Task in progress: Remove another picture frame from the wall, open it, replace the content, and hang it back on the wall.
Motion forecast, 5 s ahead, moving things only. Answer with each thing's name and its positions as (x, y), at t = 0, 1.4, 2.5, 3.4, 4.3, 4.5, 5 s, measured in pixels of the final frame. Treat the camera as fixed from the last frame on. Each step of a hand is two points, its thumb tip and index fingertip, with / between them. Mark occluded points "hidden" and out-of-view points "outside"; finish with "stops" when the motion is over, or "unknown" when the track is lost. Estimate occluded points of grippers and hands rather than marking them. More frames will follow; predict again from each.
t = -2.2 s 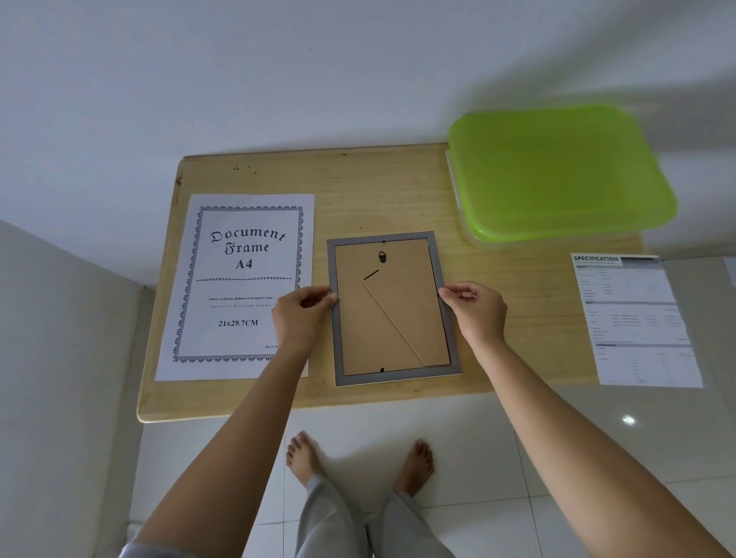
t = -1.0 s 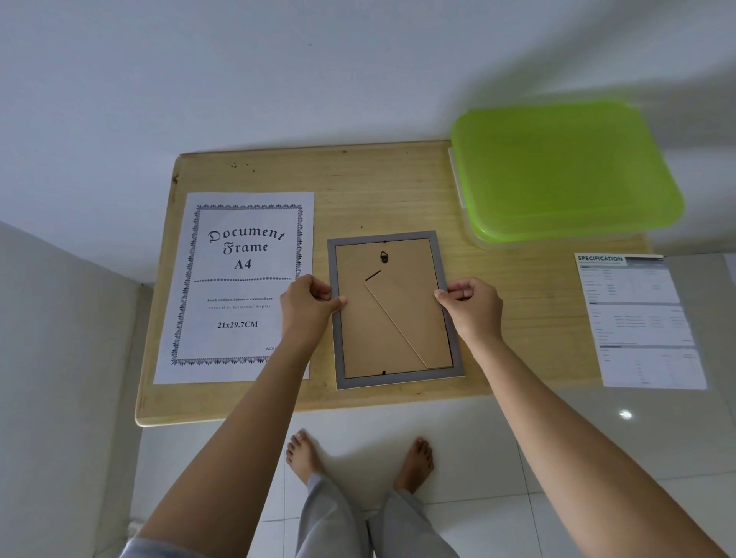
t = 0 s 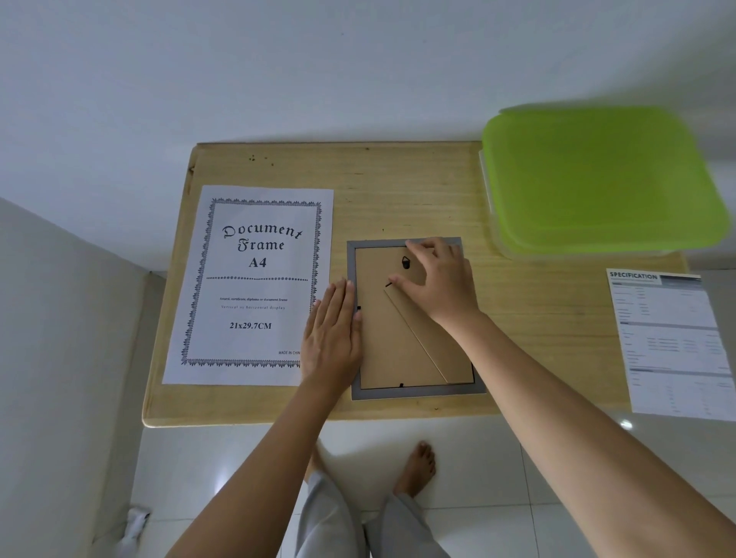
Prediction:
small black picture frame with shoe bag flyer: (413, 316) (411, 318) (421, 281) outside (433, 61) outside hidden
left hand: (356, 313)/(345, 281) (353, 310)/(346, 278) (347, 273)/(346, 235) outside outside outside unknown
right hand: (393, 272)/(411, 238) (446, 299)/(466, 277) (483, 278)/(506, 243) (388, 84)/outside (554, 65)/outside outside unknown

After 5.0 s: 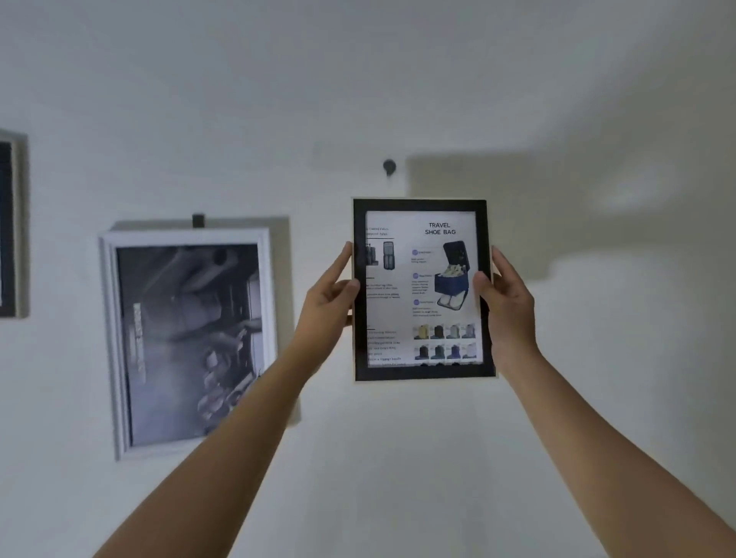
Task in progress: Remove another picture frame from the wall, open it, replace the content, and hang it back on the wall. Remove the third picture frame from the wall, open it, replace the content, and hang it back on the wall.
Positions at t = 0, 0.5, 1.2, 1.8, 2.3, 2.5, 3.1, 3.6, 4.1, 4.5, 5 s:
small black picture frame with shoe bag flyer: (423, 289) (390, 197) (388, 235) stops
left hand: (356, 279)/(350, 239) (332, 181)/(329, 147) (335, 221)/(331, 187) (342, 234)/(330, 199) (342, 233)/(333, 199) (343, 232)/(332, 198) (344, 237)/(334, 204) (345, 247)/(336, 215) (342, 253)/(336, 215) (340, 243)/(328, 216) (198, 199)/(190, 177)
right hand: (476, 272)/(489, 246) (433, 186)/(446, 166) (428, 221)/(438, 201) (428, 227)/(445, 204) (431, 228)/(446, 204) (431, 228)/(447, 204) (430, 231)/(448, 208) (431, 245)/(448, 222) (433, 259)/(442, 237) (442, 254)/(445, 237) (348, 222)/(356, 206)

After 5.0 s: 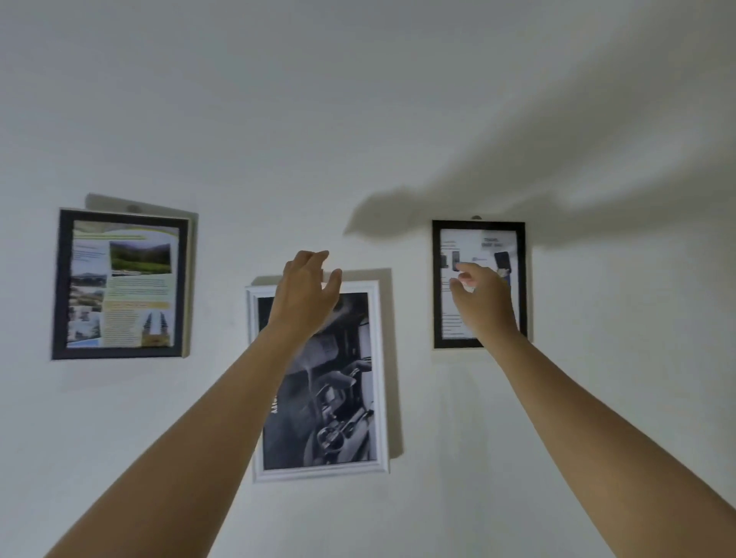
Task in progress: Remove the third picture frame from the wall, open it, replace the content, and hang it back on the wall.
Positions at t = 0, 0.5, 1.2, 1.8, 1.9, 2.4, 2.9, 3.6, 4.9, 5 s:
white picture frame with car interior print: (319, 379) (319, 379) (313, 370) (305, 450) (303, 548) outside outside outside outside outside
left hand: (337, 266)/(325, 247) (243, 404)/(230, 379) (236, 425)/(230, 390) (195, 530)/(189, 477) outside outside outside outside outside outside
right hand: (454, 279)/(457, 263) (384, 385)/(393, 368) (372, 424)/(375, 413) (406, 527)/(411, 489) outside outside outside outside outside outside

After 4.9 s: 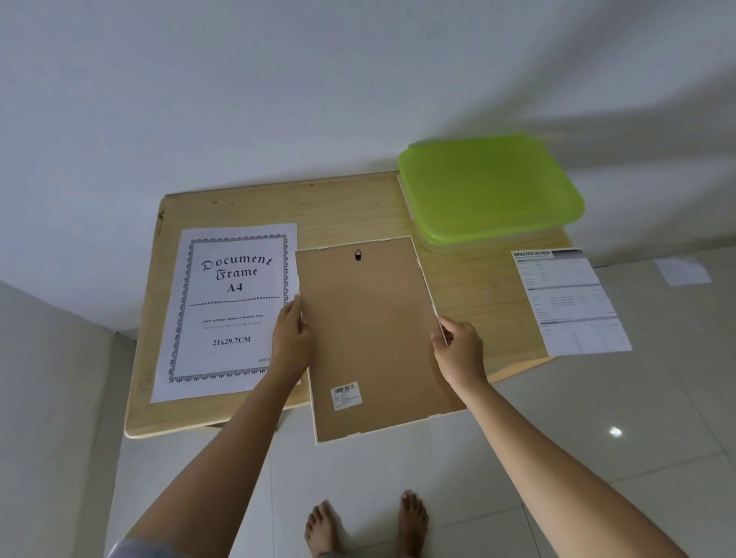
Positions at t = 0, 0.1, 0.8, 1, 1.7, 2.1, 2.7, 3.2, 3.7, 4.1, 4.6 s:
white picture frame with car interior print: (374, 331) (367, 329) (352, 331) (359, 331) (358, 326) (358, 325) (358, 324) (351, 321) (348, 323) stops
brown backing board with barcode sticker: (374, 330) (367, 328) (353, 329) (359, 330) (358, 325) (358, 324) (358, 323) (351, 320) (347, 320) stops
left hand: (300, 320)/(296, 293) (293, 319)/(291, 293) (280, 299)/(286, 274) (278, 284)/(282, 261) (279, 282)/(280, 264) (279, 282)/(279, 263) (280, 280)/(279, 261) (288, 262)/(269, 245) (284, 254)/(270, 240) stops
right hand: (436, 333)/(437, 313) (431, 331)/(430, 314) (375, 288)/(371, 275) (352, 262)/(350, 253) (352, 253)/(342, 253) (350, 254)/(340, 254) (351, 253)/(342, 254) (345, 249)/(335, 251) (341, 248)/(331, 250) (338, 245)/(327, 245) (381, 243)/(383, 236)

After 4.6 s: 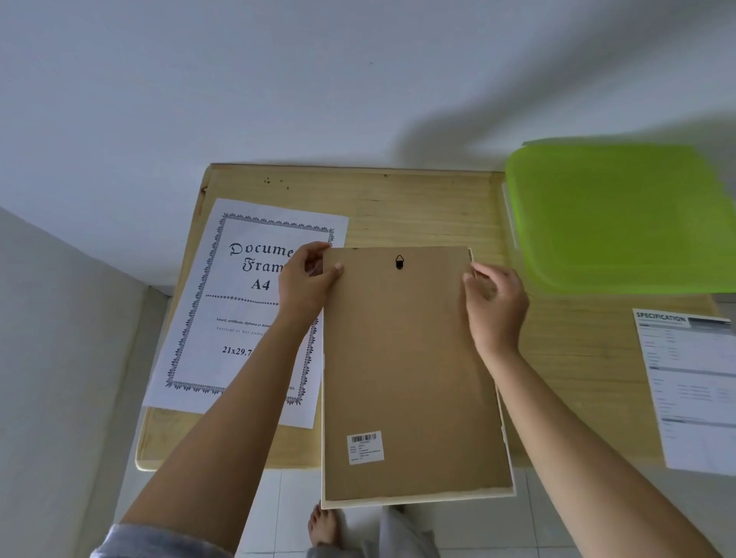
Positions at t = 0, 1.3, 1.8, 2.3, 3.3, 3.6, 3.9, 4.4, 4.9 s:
white picture frame with car interior print: (406, 367) (401, 365) (404, 366) (416, 362) (422, 358) (422, 355) (423, 353) stops
brown backing board with barcode sticker: (406, 362) (401, 361) (402, 362) (415, 356) (422, 353) (422, 349) (423, 347) (424, 345) (426, 341)
left hand: (340, 266)/(329, 246) (326, 262)/(325, 246) (327, 261)/(324, 246) (340, 258)/(331, 244) (333, 267)/(324, 245) (331, 328)/(329, 312) (344, 343)/(340, 322) stops
right hand: (469, 274)/(472, 264) (467, 274)/(464, 262) (394, 260)/(392, 257) (410, 256)/(403, 257) (417, 256)/(409, 258) (417, 254)/(410, 255) (418, 251)/(412, 251) stops

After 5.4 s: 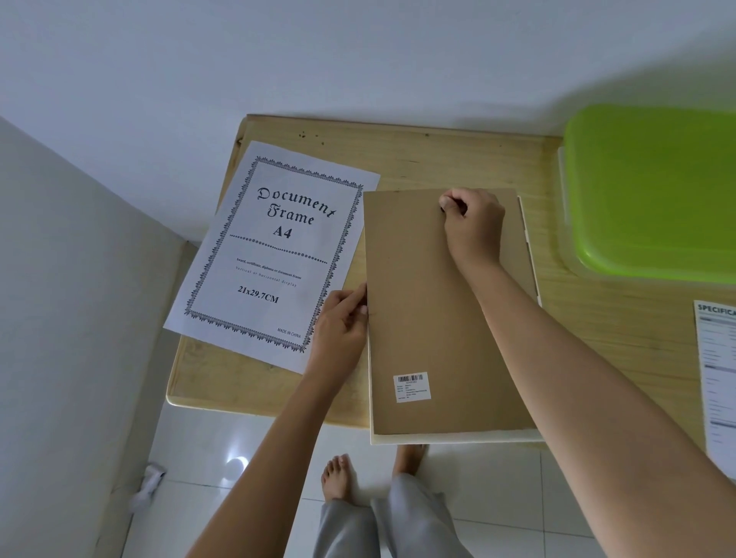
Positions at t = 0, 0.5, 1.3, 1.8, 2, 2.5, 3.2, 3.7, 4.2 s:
left hand: (362, 305)/(369, 279) (356, 297)/(366, 274) (373, 291)/(360, 262) (370, 289)/(358, 262) (370, 288)/(357, 263) (368, 282)/(355, 258) (367, 281)/(359, 253) (369, 279)/(356, 252) (367, 278)/(352, 250)
right hand: (447, 200)/(441, 203) (442, 195)/(435, 200) (466, 220)/(464, 206) (532, 292)/(527, 280) (531, 294)/(527, 282) (531, 294)/(529, 281) (533, 290)/(528, 276) (515, 276)/(518, 275) (508, 285)/(518, 279)

